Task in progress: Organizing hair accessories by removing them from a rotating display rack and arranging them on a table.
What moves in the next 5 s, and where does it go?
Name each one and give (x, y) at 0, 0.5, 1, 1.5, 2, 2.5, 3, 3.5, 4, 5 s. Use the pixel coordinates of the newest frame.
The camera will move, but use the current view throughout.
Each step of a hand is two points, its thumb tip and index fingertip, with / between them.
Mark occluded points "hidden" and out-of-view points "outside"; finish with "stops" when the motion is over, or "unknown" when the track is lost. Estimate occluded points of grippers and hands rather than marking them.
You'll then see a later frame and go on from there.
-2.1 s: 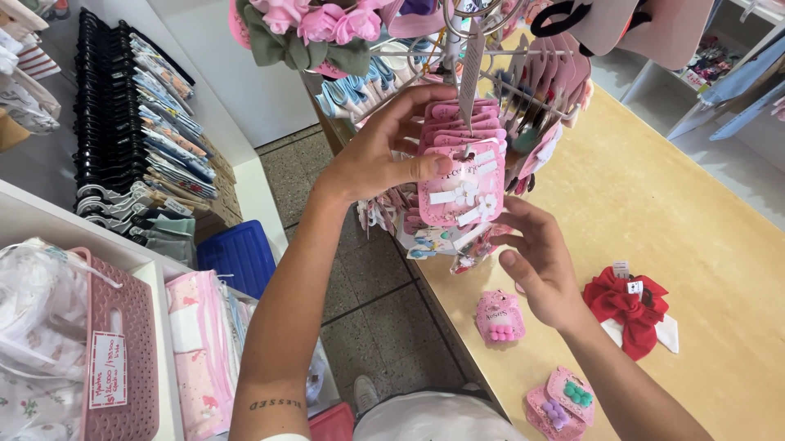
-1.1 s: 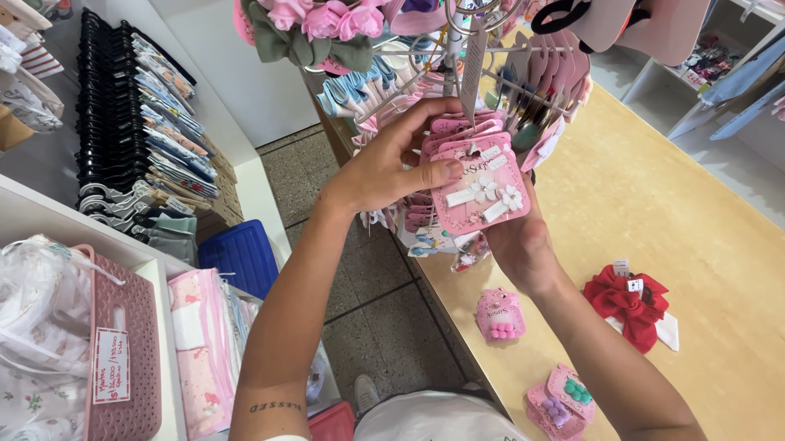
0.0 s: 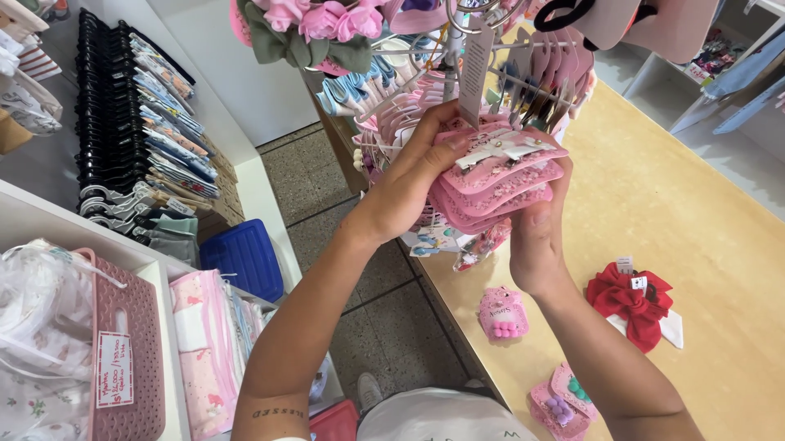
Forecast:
stack of pink hair clip cards: (495, 175) (494, 174) (491, 169) (472, 155) (468, 162) (463, 168) (465, 153) (468, 136) (502, 82) (669, 211)
pink cards with cream flower clip: hidden hidden hidden hidden hidden hidden hidden (464, 204) (463, 182) (468, 186)
left hand: (458, 146)/(473, 107) (456, 140)/(477, 105) (443, 126)/(464, 92) (415, 115)/(470, 116) (415, 116)/(479, 110) (411, 110)/(476, 121) (401, 138)/(469, 135) (405, 144)/(466, 138) (439, 170)/(448, 123) (455, 170)/(456, 154)
right hand: (540, 204)/(537, 132) (492, 221)/(553, 118) (493, 212)/(544, 105) (463, 217)/(524, 114) (447, 235)/(541, 134) (459, 214)/(467, 121) (466, 196)/(477, 115) (471, 169)/(478, 101) (511, 116)/(546, 63) (684, 237)/(757, 184)

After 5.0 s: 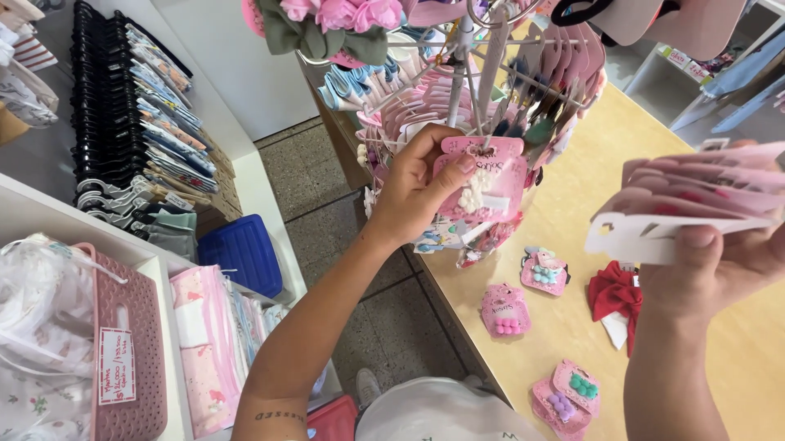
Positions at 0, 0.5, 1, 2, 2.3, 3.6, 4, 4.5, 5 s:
stack of pink hair clip cards: (687, 206) (591, 293) (545, 407) outside outside stops
pink cards with cream flower clip: (481, 179) (483, 172) (495, 366) hidden hidden hidden hidden hidden hidden
pink card with teal beads: (579, 385) (579, 385) (579, 385) (579, 385) (579, 385) (579, 385) (579, 385) (594, 369) (595, 360)
left hand: (468, 163)/(469, 147) (460, 144)/(479, 130) (499, 332)/(508, 326) outside outside outside outside/(631, 438) (575, 433)/(591, 385) (614, 384)/(591, 327)
right hand: (702, 232)/(779, 178) (606, 311)/(644, 275) (554, 410)/(591, 389) outside outside outside outside outside outside

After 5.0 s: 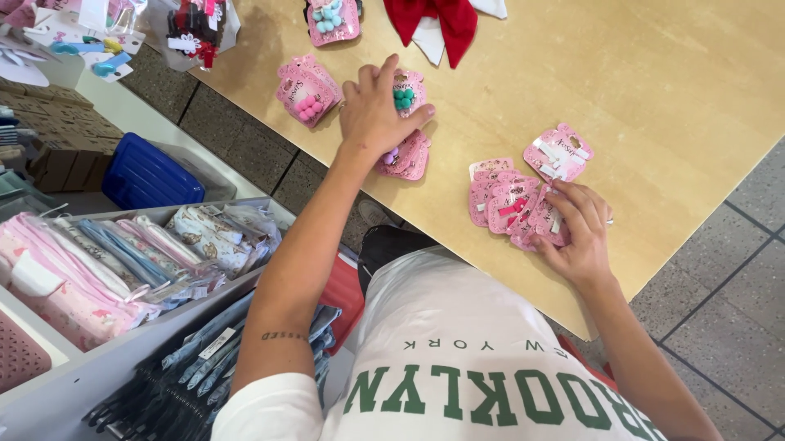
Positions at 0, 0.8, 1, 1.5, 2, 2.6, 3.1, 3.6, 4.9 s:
pink card with teal beads: (404, 94) (402, 76) (397, 108) (390, 91) stops
pink card with purple beads: (396, 156) (396, 156) (396, 156) (393, 151) (393, 152) (395, 156) (396, 135) (402, 124) (402, 124)
left hand: (433, 109)/(395, 57) (411, 86)/(404, 53) (409, 117)/(403, 85) (413, 168)/(406, 126) (410, 184)/(410, 133) (412, 194)/(410, 129) (416, 178)/(403, 99) (421, 209)/(420, 166) (507, 246)/(523, 205)
right hand: (532, 238)/(548, 197) (532, 237)/(547, 197) (531, 236)/(547, 197) (526, 236)/(543, 196) (528, 236)/(544, 195) (528, 236)/(545, 195) (531, 235)/(545, 196) (527, 237)/(542, 195) (530, 223)/(544, 175)

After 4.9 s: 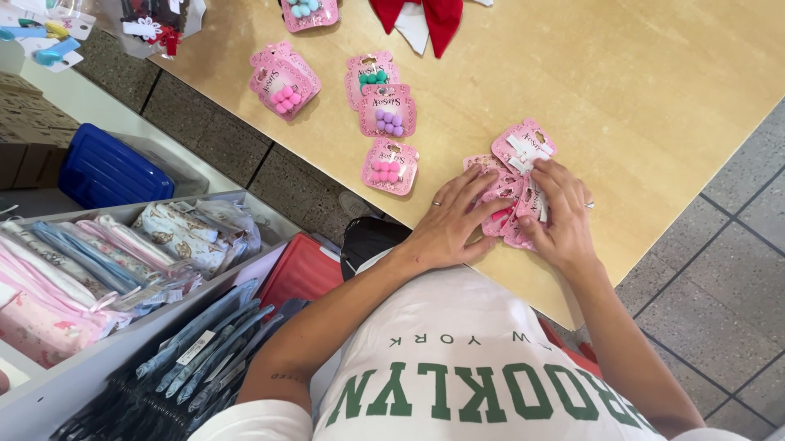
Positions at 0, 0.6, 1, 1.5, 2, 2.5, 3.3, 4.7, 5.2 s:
stack of pink hair clip cards: (513, 202) (477, 196) stops
white wire rotating display rack: (55, 22) (55, 22) (55, 22) outside outside outside outside outside outside
left hand: (495, 243)/(512, 201) (375, 207)/(376, 173) outside outside outside outside unknown
right hand: (519, 220)/(532, 170) (525, 173)/(531, 122) (367, 135)/(364, 81) (195, 105)/(183, 70) outside outside outside outside outside

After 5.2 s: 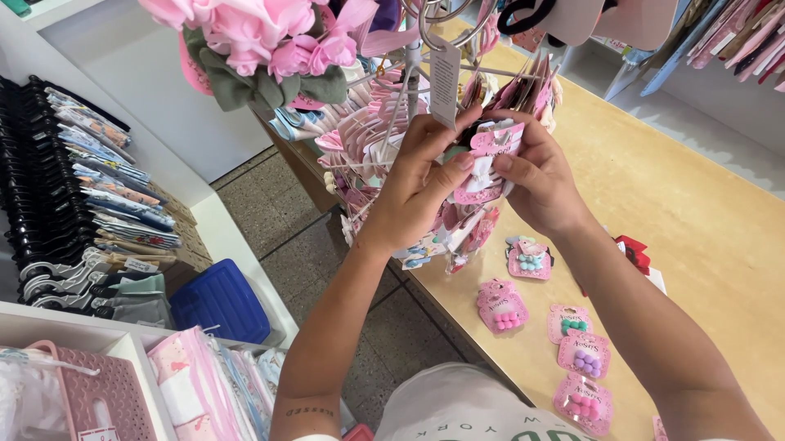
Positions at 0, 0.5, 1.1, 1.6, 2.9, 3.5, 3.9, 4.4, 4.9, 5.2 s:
bunch of pink cards with white bow and pompoms: (487, 162) (513, 161) (543, 146) (583, 133) (746, 341) (770, 343) stops
bunch of pink cards with cream bows: (531, 93) (531, 93) (531, 93) (531, 93) (531, 93) (531, 93) (531, 93) (513, 133) (483, 139) (481, 147)
white wire rotating display rack: (411, 129) (411, 129) (417, 134) (421, 141) (464, 174) (493, 183) (445, 172) (440, 171) (432, 172) (427, 172)
left hand: (471, 160)/(478, 106) (494, 170)/(494, 113) (482, 169)/(485, 116) (518, 148)/(526, 124) (518, 106)/(499, 109) (484, 146)/(475, 125) (354, 148)/(351, 136) (421, 154)/(427, 139) (422, 161)/(415, 149) (406, 159)/(406, 149)
right hand: (497, 162)/(493, 115) (514, 163)/(516, 120) (537, 126)/(527, 98) (577, 101)/(561, 83) (725, 334)/(734, 319) (767, 318)/(778, 303) (651, 252)/(643, 234) (526, 146)/(525, 111) (489, 142)/(502, 99) (503, 152)/(482, 77)

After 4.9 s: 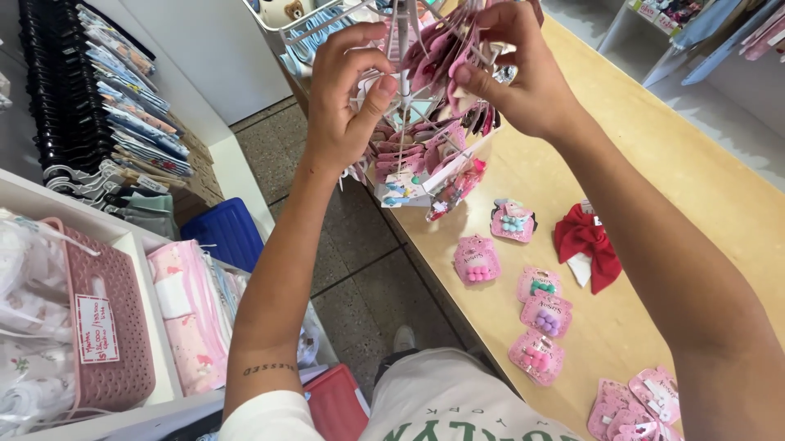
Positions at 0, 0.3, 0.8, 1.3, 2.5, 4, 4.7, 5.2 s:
bunch of pink cards with cream bows: (446, 59) (446, 65) (453, 88) (458, 101) (467, 92) (489, 75) (505, 73) (498, 77)
left hand: (391, 79)/(390, 70) (376, 75)/(380, 68) (370, 74)/(373, 67) (370, 74)/(374, 65) (463, 78)/(444, 57) (458, 93)/(464, 57) (471, 92)/(486, 60) (481, 94)/(479, 64)
right hand: (461, 71)/(481, 29) (470, 79)/(466, 5) (458, 88)/(461, 52) (473, 89)/(468, 50) (501, 74)/(487, 40) (470, 99)/(511, 26) (512, 85)/(538, 5) (488, 113)/(525, 17)

